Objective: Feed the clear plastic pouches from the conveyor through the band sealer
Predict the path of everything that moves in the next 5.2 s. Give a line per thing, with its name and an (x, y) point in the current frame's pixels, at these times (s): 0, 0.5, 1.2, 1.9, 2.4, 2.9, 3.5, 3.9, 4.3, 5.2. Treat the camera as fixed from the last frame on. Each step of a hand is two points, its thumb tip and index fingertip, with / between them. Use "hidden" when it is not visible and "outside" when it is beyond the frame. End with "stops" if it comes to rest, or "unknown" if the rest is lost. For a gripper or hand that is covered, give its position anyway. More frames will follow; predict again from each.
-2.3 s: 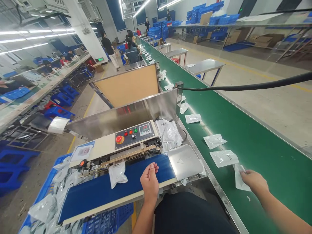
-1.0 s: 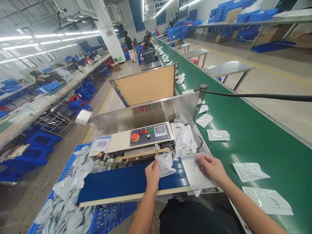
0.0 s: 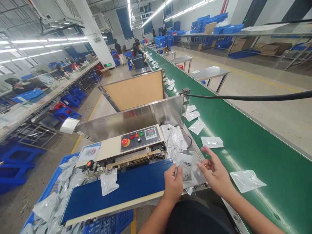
clear plastic pouch: (185, 166) (165, 163) (135, 173) (135, 173) (135, 173) hidden hidden hidden hidden hidden
clear plastic pouch: (247, 180) (247, 180) (240, 178) (181, 169) (155, 169) (132, 176) (132, 176) (132, 176) hidden hidden
clear plastic pouch: (212, 142) (212, 142) (212, 142) (212, 142) (212, 142) (221, 164) (179, 167) (156, 167) (139, 171) (95, 186)
clear plastic pouch: (197, 127) (197, 127) (197, 127) (197, 127) (197, 127) (197, 127) (197, 127) (197, 127) (225, 170) (180, 169)
left hand: (182, 165)/(187, 166) (161, 157)/(165, 165) (150, 171)/(151, 170) (175, 161)/(177, 170) (148, 165)/(150, 164) (149, 174)/(150, 172) (174, 158)/(177, 167) (150, 161)/(152, 164) (134, 178)/(136, 177) (173, 161)/(176, 167)
right hand: (195, 163)/(197, 149) (170, 153)/(174, 159) (246, 172)/(251, 179) (186, 158)/(189, 164) (201, 154)/(202, 159) (228, 161)/(229, 166) (187, 156)/(191, 155) (181, 153)/(183, 153) (223, 158)/(226, 165) (183, 158)/(188, 165)

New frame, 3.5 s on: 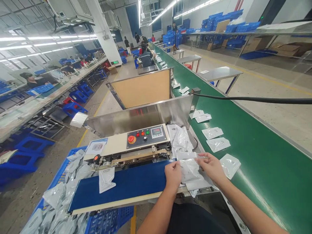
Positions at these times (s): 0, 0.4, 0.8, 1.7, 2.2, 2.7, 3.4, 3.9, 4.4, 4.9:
clear plastic pouch: (189, 168) (162, 166) (144, 168) (102, 179) (102, 179) hidden hidden hidden hidden hidden
clear plastic pouch: (229, 166) (229, 166) (233, 175) (186, 170) (155, 169) (155, 169) (155, 169) (155, 169) hidden hidden
clear plastic pouch: (218, 144) (218, 144) (218, 144) (218, 144) (218, 144) (235, 167) (191, 172) (167, 164) (144, 169) (119, 175)
clear plastic pouch: (212, 133) (212, 133) (212, 133) (212, 133) (212, 133) (212, 133) (212, 133) (212, 133) (245, 182) (203, 161)
left hand: (180, 159)/(182, 168) (155, 160)/(157, 162) (139, 175)/(140, 174) (178, 161)/(181, 168) (144, 170)/(143, 169) (152, 175)/(153, 173) (185, 165)/(189, 176) (162, 157)/(164, 161) (145, 175)/(146, 174) (190, 162)/(191, 160)
right hand: (193, 157)/(198, 156) (187, 153)/(189, 154) (231, 162)/(234, 170) (189, 159)/(194, 167) unknown

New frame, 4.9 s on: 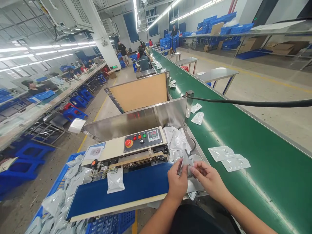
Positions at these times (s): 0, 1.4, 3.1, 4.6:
clear plastic pouch: (185, 164) (137, 172) hidden hidden
clear plastic pouch: (236, 162) (236, 162) (253, 193) (144, 173)
clear plastic pouch: (221, 153) hidden (135, 175) hidden
clear plastic pouch: (197, 118) (197, 118) (197, 118) (220, 156)
left hand: (186, 165)/(188, 162) (137, 175)/(138, 174) (151, 176)/(152, 174) (138, 181)/(141, 180)

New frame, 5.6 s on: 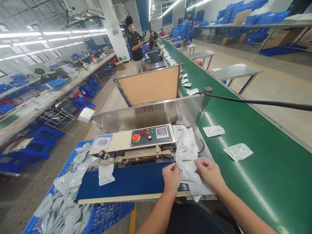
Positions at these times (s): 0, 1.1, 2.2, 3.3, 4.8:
clear plastic pouch: (188, 169) (132, 171) (132, 171) hidden hidden
clear plastic pouch: (238, 152) (230, 151) (177, 164) (121, 172) hidden
clear plastic pouch: hidden hidden hidden (187, 141) (134, 173)
left hand: (179, 162)/(181, 169) (156, 180)/(156, 178) (173, 156)/(176, 165) (171, 164)/(171, 160) (152, 177)/(154, 173)
right hand: (192, 160)/(196, 169) (226, 148)/(232, 148) (183, 158)/(186, 160) (185, 144)/(188, 145) unknown

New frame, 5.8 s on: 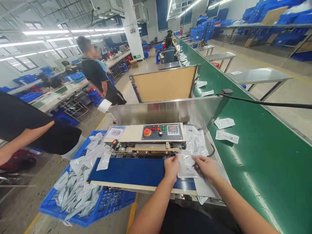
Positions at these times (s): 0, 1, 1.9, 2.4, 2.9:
clear plastic pouch: (186, 165) (136, 161) (136, 161) hidden hidden
clear plastic pouch: (227, 136) hidden (191, 160) (172, 143) (172, 143)
clear plastic pouch: (224, 123) (224, 123) (224, 123) (224, 123) (232, 126)
left hand: (179, 152)/(181, 160) (149, 189)/(148, 190) (179, 154)/(181, 163) (146, 177)/(145, 177) (155, 189)/(154, 190)

